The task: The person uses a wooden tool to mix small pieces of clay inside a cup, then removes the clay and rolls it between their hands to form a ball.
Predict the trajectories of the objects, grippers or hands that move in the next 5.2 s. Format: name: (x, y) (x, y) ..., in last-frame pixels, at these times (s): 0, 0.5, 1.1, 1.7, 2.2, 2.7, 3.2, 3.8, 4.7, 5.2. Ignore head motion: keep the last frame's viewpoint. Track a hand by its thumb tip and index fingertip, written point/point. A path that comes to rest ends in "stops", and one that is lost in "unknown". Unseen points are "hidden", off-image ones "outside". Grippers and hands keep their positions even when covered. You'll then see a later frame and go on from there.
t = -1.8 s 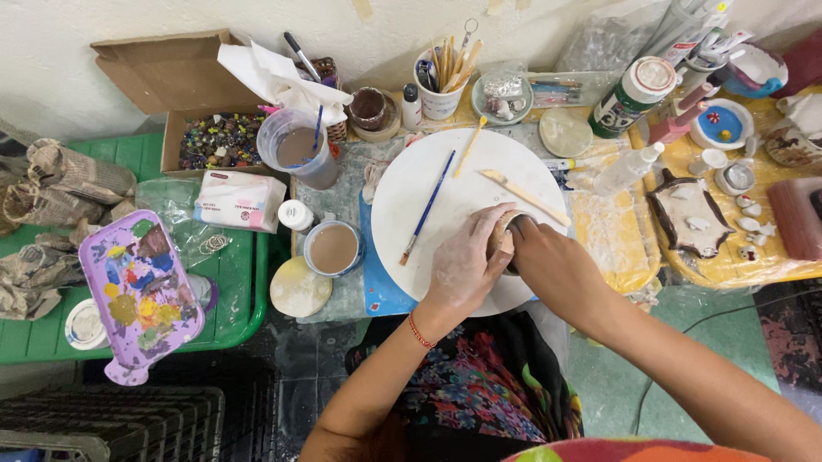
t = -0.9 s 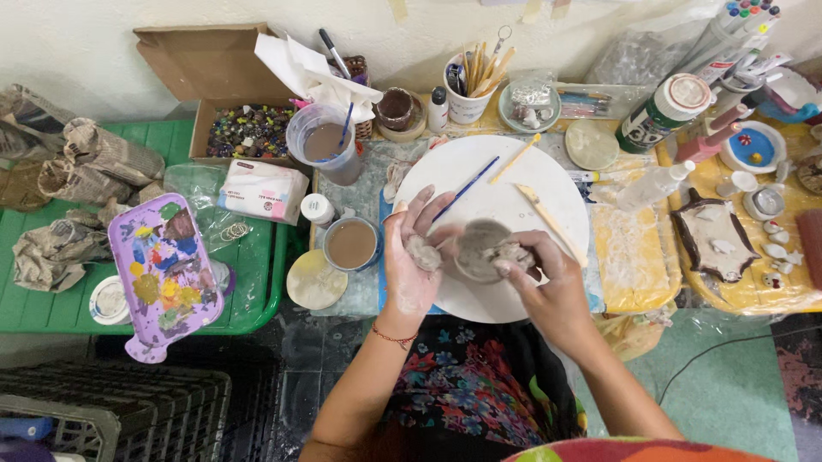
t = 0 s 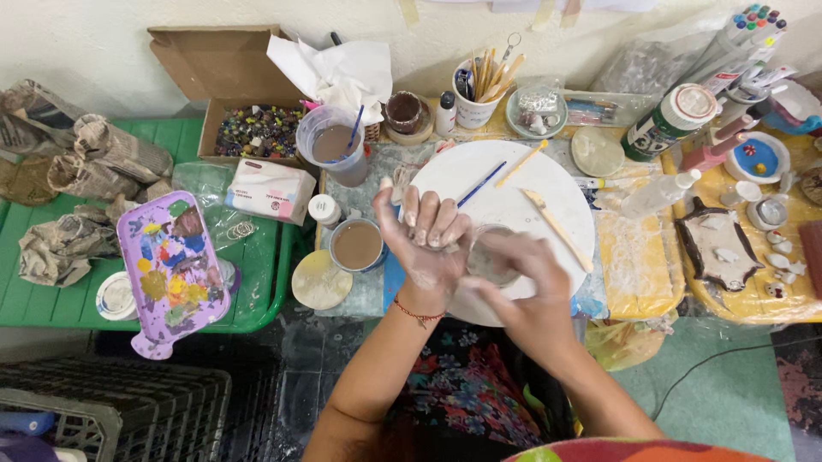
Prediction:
lump of gray clay: (426, 231) (422, 226) (463, 232) (453, 207) (452, 206) (473, 212) (473, 216) (475, 217) (469, 215) (492, 243)
small round clay-stained cup: (492, 255) (492, 255) (503, 258) (506, 256) (509, 253) (506, 257) (510, 254) (515, 252) (519, 252) (529, 256)
left hand: (383, 177)/(408, 227) (380, 183)/(420, 191) (463, 188)/(457, 141) (425, 176)/(450, 149) (432, 177)/(451, 147) (455, 178)/(479, 162) (454, 185)/(475, 165) (460, 188)/(479, 168) (447, 187)/(472, 185) (465, 202)/(484, 244)
right hand: (468, 283)/(490, 241) (533, 264)/(549, 231) (522, 259)/(523, 241) (532, 248)/(522, 232) (519, 264)/(529, 238) (513, 252)/(518, 235) (520, 265)/(518, 240) (521, 259)/(528, 238) (525, 264)/(535, 249) (492, 264)/(515, 244)

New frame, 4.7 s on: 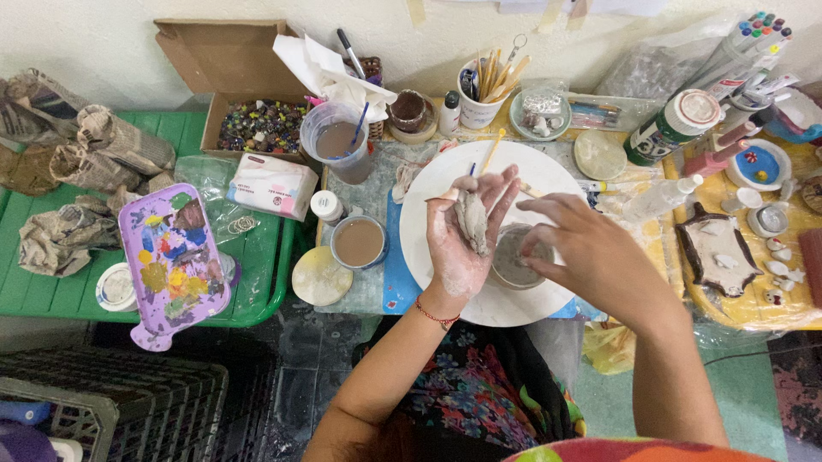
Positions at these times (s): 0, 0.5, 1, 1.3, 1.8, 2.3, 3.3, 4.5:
lump of gray clay: (471, 218) (494, 246) (490, 266) (496, 271) (494, 250) (519, 257) (493, 248) (558, 261)
small round clay-stained cup: (520, 255) (540, 256) stops
left hand: (450, 190)/(474, 188) (468, 205)/(487, 246) (473, 226)/(496, 262) (475, 231)/(494, 262) (482, 204)/(517, 182) (516, 215)/(529, 233) (492, 197)/(486, 245) (502, 241)/(596, 220)
right hand: (526, 267)/(536, 252) (494, 267)/(518, 247) (483, 281)/(527, 246) (496, 287)/(536, 246) (502, 302)/(544, 267) (510, 288)/(518, 237) (545, 299)/(572, 229) (547, 259)/(553, 275)

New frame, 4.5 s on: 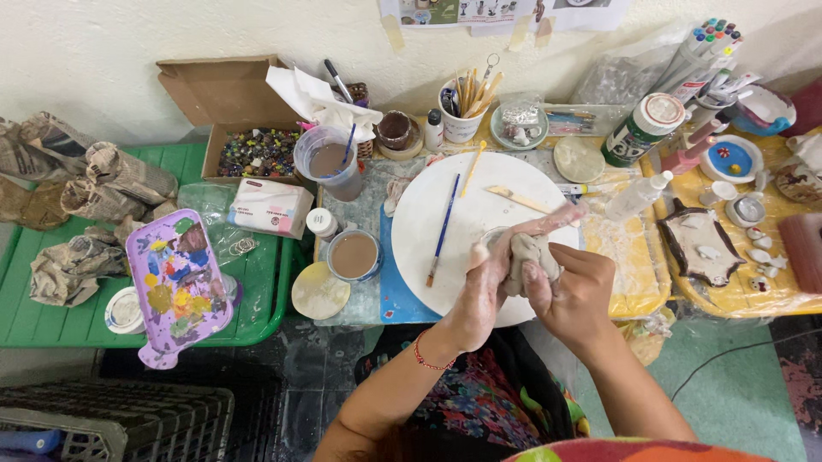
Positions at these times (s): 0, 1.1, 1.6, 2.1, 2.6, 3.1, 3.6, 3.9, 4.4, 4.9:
lump of gray clay: (530, 261) (494, 260) (542, 254) (625, 269) (606, 285) (602, 250) (584, 268) (516, 286) (466, 278) (505, 269)
left hand: (471, 241)/(561, 220) (445, 247)/(506, 265) (462, 254)/(567, 218) (451, 225)/(509, 160) (458, 218)/(539, 159) (451, 234)/(517, 168) (489, 229)/(539, 178) (447, 216)/(520, 160) (345, 241)/(396, 125) (426, 286)/(481, 157)
right hand: (523, 260)/(532, 276) (493, 290)/(520, 241) (511, 266)/(527, 235) (579, 252)/(587, 245) (625, 283)/(578, 288) (664, 225)/(610, 238) (620, 247)/(561, 266) (575, 336)/(540, 215) (486, 310)/(505, 204) (507, 258)/(581, 145)

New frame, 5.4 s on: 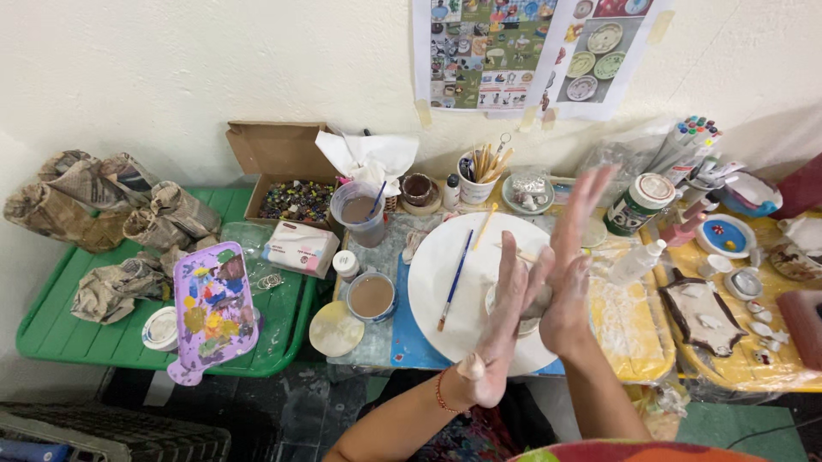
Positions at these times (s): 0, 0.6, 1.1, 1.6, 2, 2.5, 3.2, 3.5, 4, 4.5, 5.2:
lump of gray clay: (537, 302) (485, 304) (505, 311) (530, 297) (540, 297) (496, 318) (498, 306) (528, 311) (522, 329) (527, 315) (501, 307)
left hand: (451, 346)/(509, 249) (418, 266)/(452, 189) (496, 296)/(468, 196) (447, 305)/(486, 211) (482, 308)/(522, 224) (475, 281)/(493, 203) (444, 259)/(478, 191) (474, 308)/(505, 225) (502, 288)/(511, 230) (492, 291)/(505, 225) (474, 263)/(489, 259)
right hand: (561, 279)/(586, 189) (471, 345)/(522, 250) (485, 302)/(550, 225) (579, 266)/(595, 179) (584, 220)/(597, 158) (506, 299)/(567, 203) (469, 328)/(549, 229) (519, 302)/(562, 219) (543, 314)/(585, 225) (524, 273)/(574, 198) (530, 281)/(536, 225)

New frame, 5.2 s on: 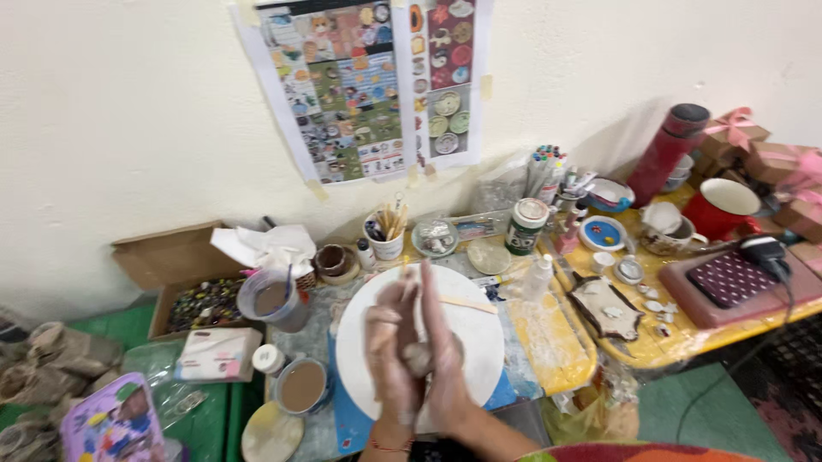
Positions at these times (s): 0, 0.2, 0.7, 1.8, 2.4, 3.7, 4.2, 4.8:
lump of gray clay: (417, 358) (435, 346) (424, 339) (428, 343) hidden (424, 365) stops
left hand: (384, 322)/(398, 314) (413, 321)/(427, 301) (376, 286)/(415, 238) (399, 308)/(405, 267) (407, 374)/(422, 304) (371, 343)/(392, 284) (348, 348)/(376, 281) (365, 368)/(386, 290)
right hand: (431, 328)/(431, 270) (447, 320)/(453, 258) (427, 358)/(440, 264) (435, 301)/(443, 247) (423, 315)/(457, 247) (440, 313)/(467, 257) (432, 314)/(450, 266) (449, 323)/(470, 260)

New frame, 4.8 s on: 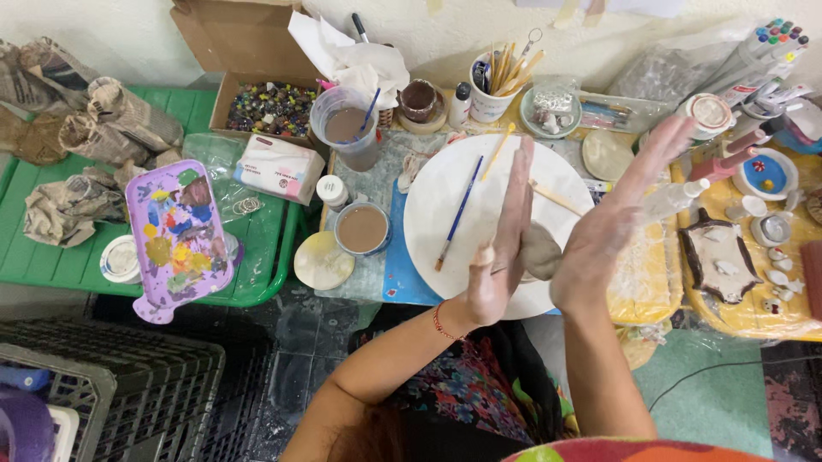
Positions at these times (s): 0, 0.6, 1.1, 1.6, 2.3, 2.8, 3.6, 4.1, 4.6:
lump of gray clay: (539, 252) (460, 242) (478, 231) (591, 247) (541, 246) (552, 279) (553, 299) (560, 271) (599, 286)
small round clay-stained cup: (517, 240) (517, 240) (538, 256) (660, 255) (671, 265) (671, 265) (671, 265) (671, 265) hidden
left hand: (478, 240)/(516, 148) (430, 188)/(456, 233) (461, 188)/(480, 202) (591, 191)/(603, 227) (517, 175)/(531, 117) (482, 259)/(525, 156) (509, 243)/(553, 155) (495, 235)/(531, 147) (563, 280)/(639, 214)
right hand: (608, 221)/(658, 144) (511, 267)/(547, 208) (519, 288)/(568, 221) (621, 256)/(699, 220) (507, 247)/(577, 172) (583, 247)/(662, 183) (495, 323)/(638, 252) (641, 227)/(690, 168) (770, 250)/(704, 152)

